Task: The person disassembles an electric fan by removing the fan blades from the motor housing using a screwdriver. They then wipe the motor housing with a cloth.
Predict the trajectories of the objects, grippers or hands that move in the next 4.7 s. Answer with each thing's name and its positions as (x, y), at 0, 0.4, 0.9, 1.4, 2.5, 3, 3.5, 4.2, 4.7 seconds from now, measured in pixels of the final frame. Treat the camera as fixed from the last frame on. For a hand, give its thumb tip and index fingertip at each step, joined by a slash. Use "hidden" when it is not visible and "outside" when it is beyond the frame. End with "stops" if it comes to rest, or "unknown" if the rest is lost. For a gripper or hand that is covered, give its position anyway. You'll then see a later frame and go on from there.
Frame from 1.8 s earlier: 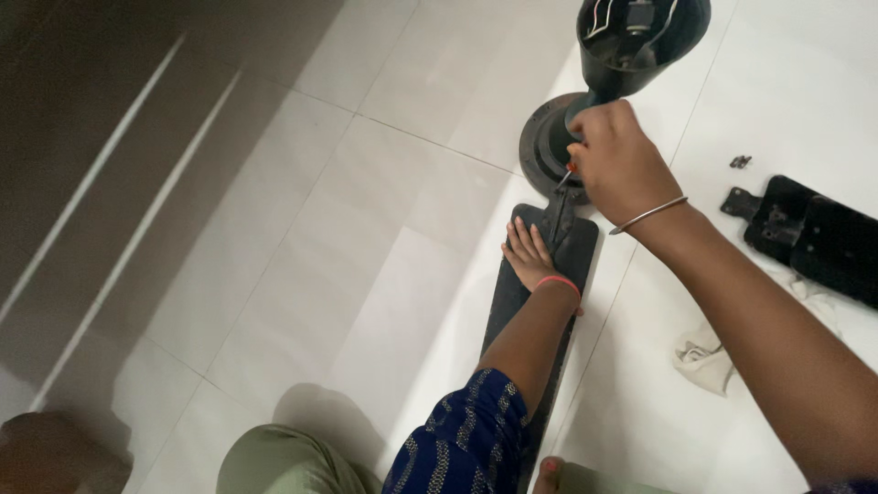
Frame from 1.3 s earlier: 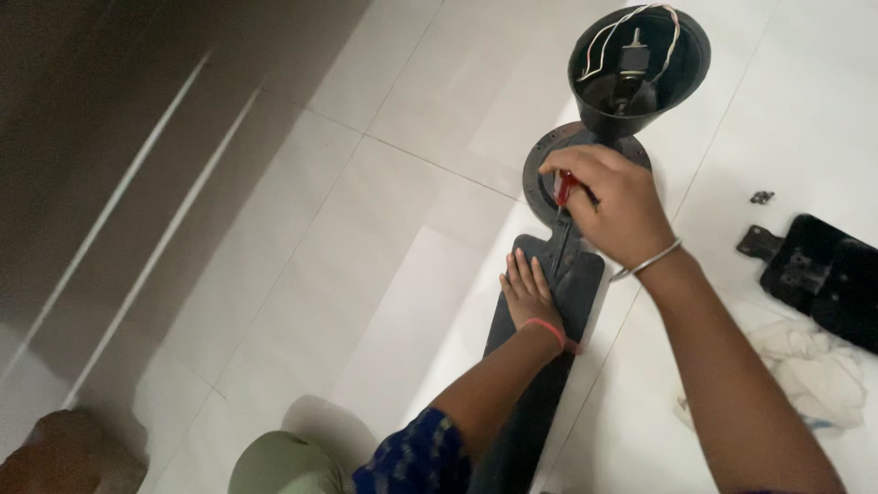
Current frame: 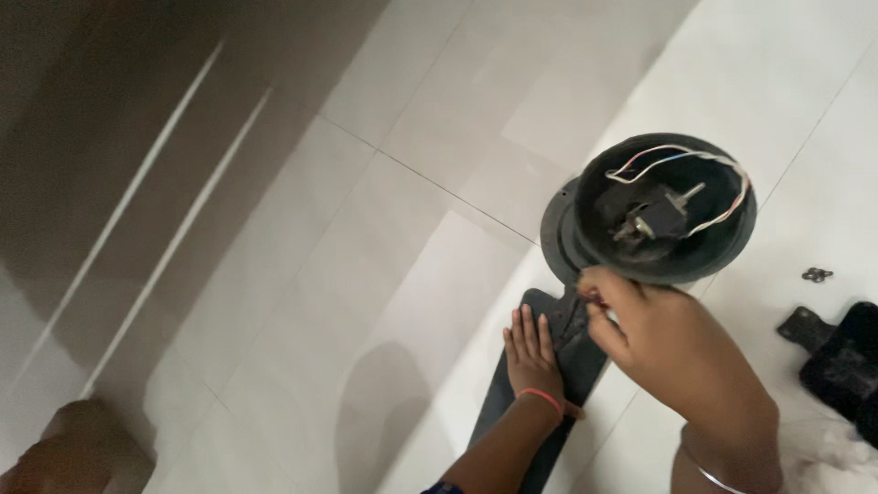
red-handled screwdriver: (590, 298) (548, 340) (565, 346) (556, 367) (559, 351) (562, 353) (571, 334) (599, 346) (536, 373)
left hand: (577, 412)/(538, 312) (561, 417)/(530, 309) (582, 330)/(558, 291) (517, 298)/(524, 256) (563, 275)/(568, 214) (586, 288)/(585, 247) (578, 261)/(584, 241) (532, 253)/(539, 240) (539, 280)/(564, 247)
right hand: (588, 309)/(589, 281) (580, 292)/(626, 298) (612, 292)/(615, 280) (616, 329)/(597, 297) (583, 292)/(598, 279) (598, 282)/(609, 266) (609, 267)/(617, 259) (646, 292)/(672, 286) (595, 313)/(594, 305)

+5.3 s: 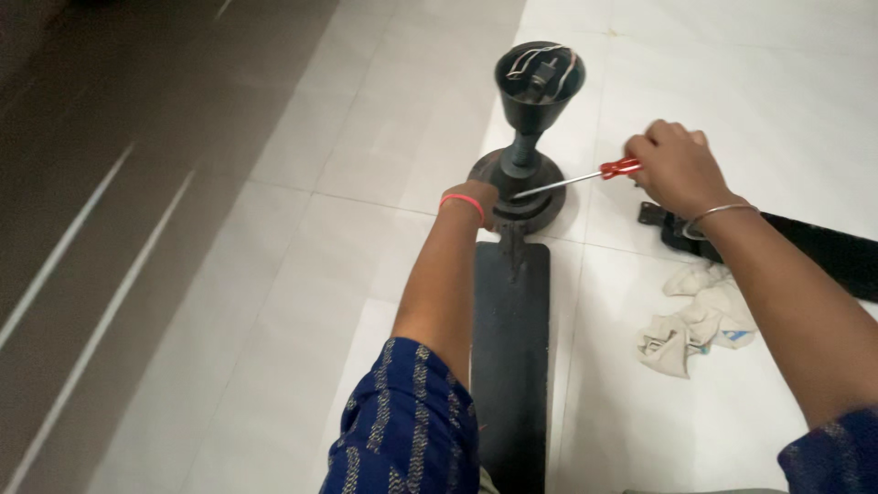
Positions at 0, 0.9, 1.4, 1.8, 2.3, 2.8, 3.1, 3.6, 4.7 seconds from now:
red-handled screwdriver: (593, 176) (615, 204) (600, 212) stops
left hand: (488, 229)/(487, 212) (485, 246)/(481, 222) (480, 251)/(473, 235) (475, 261)/(470, 250) (501, 228)/(499, 229) (506, 229)/(509, 209) (503, 225)/(509, 214) (498, 221)/(508, 213) (493, 228)/(492, 228)
right hand: (630, 177)/(629, 160) (620, 236)/(644, 231) (562, 215)/(570, 214) (530, 218)/(533, 217) (538, 217)/(534, 212) (529, 216)/(524, 216) stops

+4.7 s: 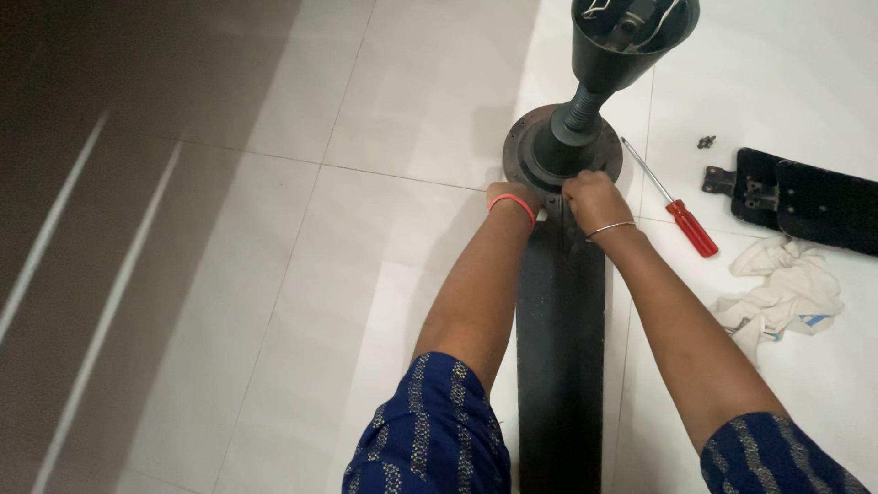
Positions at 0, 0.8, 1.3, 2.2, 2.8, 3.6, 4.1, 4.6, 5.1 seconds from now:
right hand: (572, 198)/(566, 197) (572, 199)/(574, 194) (591, 166)/(587, 164) (557, 204)/(555, 201) (558, 201)/(557, 200) (557, 207)/(554, 199) (558, 202)/(558, 195) stops

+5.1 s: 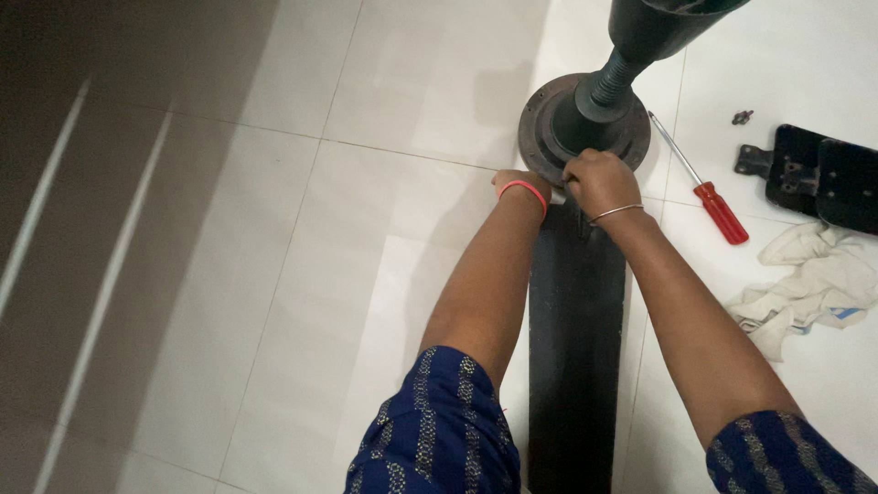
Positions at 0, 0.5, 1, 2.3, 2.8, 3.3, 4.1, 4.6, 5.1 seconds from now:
black fan blade: (576, 346) (576, 346) (576, 346) (576, 346) (576, 346) (576, 346) (576, 346) (576, 346) (596, 339)
left hand: (530, 213)/(529, 196) (549, 196)/(543, 200) (568, 211)/(568, 173) (567, 205)/(554, 174) (564, 204)/(555, 172) (565, 205)/(552, 175) (564, 205)/(550, 175) (567, 210)/(562, 173) (561, 203)/(563, 171)
right hand: (572, 179)/(568, 177) (637, 159)/(635, 156) (732, 149)/(736, 141) (757, 119)/(761, 112) (744, 116)/(747, 116) (736, 128)/(747, 120) (743, 123)/(764, 112) (614, 214)/(634, 201) (603, 255)/(601, 237)

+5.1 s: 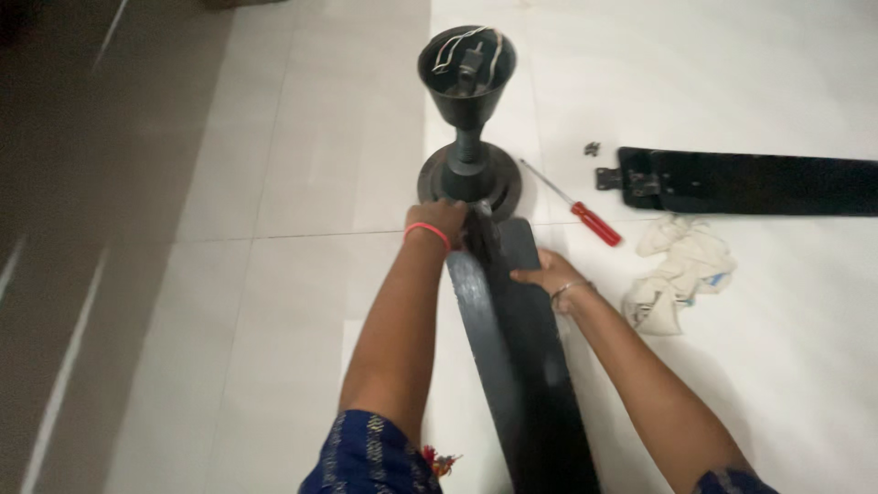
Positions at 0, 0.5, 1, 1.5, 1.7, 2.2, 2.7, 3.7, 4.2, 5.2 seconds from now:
black fan blade: (521, 350) (733, 227) (786, 172) (783, 164) (730, 172) stops
black fan motor housing with canopy: (468, 144) (468, 144) (468, 144) (454, 138) (463, 137) (463, 143) (474, 174) (478, 197) (465, 192) (470, 187)
white cloth: (679, 272) (679, 272) (679, 272) (679, 272) (679, 272) (664, 270) (581, 210) (488, 223) (483, 221) (502, 226)
left hand: (462, 239)/(458, 213) (467, 246)/(469, 201) (480, 212)/(498, 181) (489, 187)/(499, 173) (470, 182)/(464, 179) (486, 129)/(462, 124) (490, 160)/(472, 158) (479, 273)/(439, 210) (490, 263)/(430, 219) (489, 262)/(433, 220)
right hand: (511, 275)/(508, 261) (633, 189)/(614, 179) (711, 186)/(702, 175) (722, 206)/(709, 181) (727, 206)/(722, 189) (646, 295)/(664, 271) (593, 222)/(605, 200) (498, 216)/(495, 187) (496, 234)/(494, 205) (499, 251)/(497, 239)

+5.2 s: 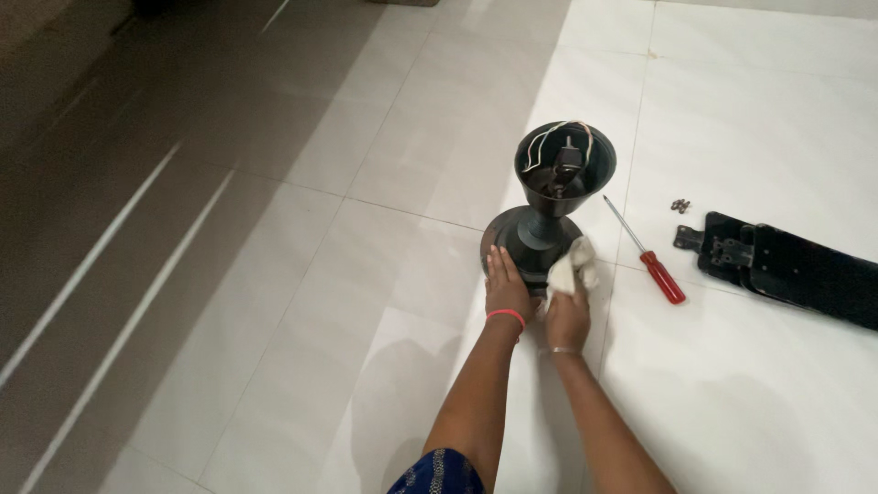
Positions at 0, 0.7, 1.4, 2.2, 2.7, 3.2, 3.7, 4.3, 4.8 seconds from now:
black fan motor housing with canopy: (543, 221) (549, 218) (545, 216) (547, 204) (547, 200) (543, 203) stops
white cloth: (571, 270) (529, 287) (556, 277) (582, 213) (550, 266) (573, 238) (577, 227) (562, 251) (572, 255)
left hand: (545, 299)/(499, 245) (528, 290)/(483, 236) (535, 289)/(495, 250) (551, 296)/(500, 236) (526, 301)/(506, 258) (536, 313)/(509, 259) (533, 305)/(492, 252) (540, 312)/(502, 258) (534, 316)/(499, 254)
right hand: (558, 292)/(559, 279) (548, 307)/(544, 295) (554, 295)/(544, 283) (591, 227)/(583, 211) (545, 286)/(537, 274) (568, 249)/(578, 233) (585, 238)/(588, 212) (579, 260)/(572, 242) (576, 263)/(580, 245)

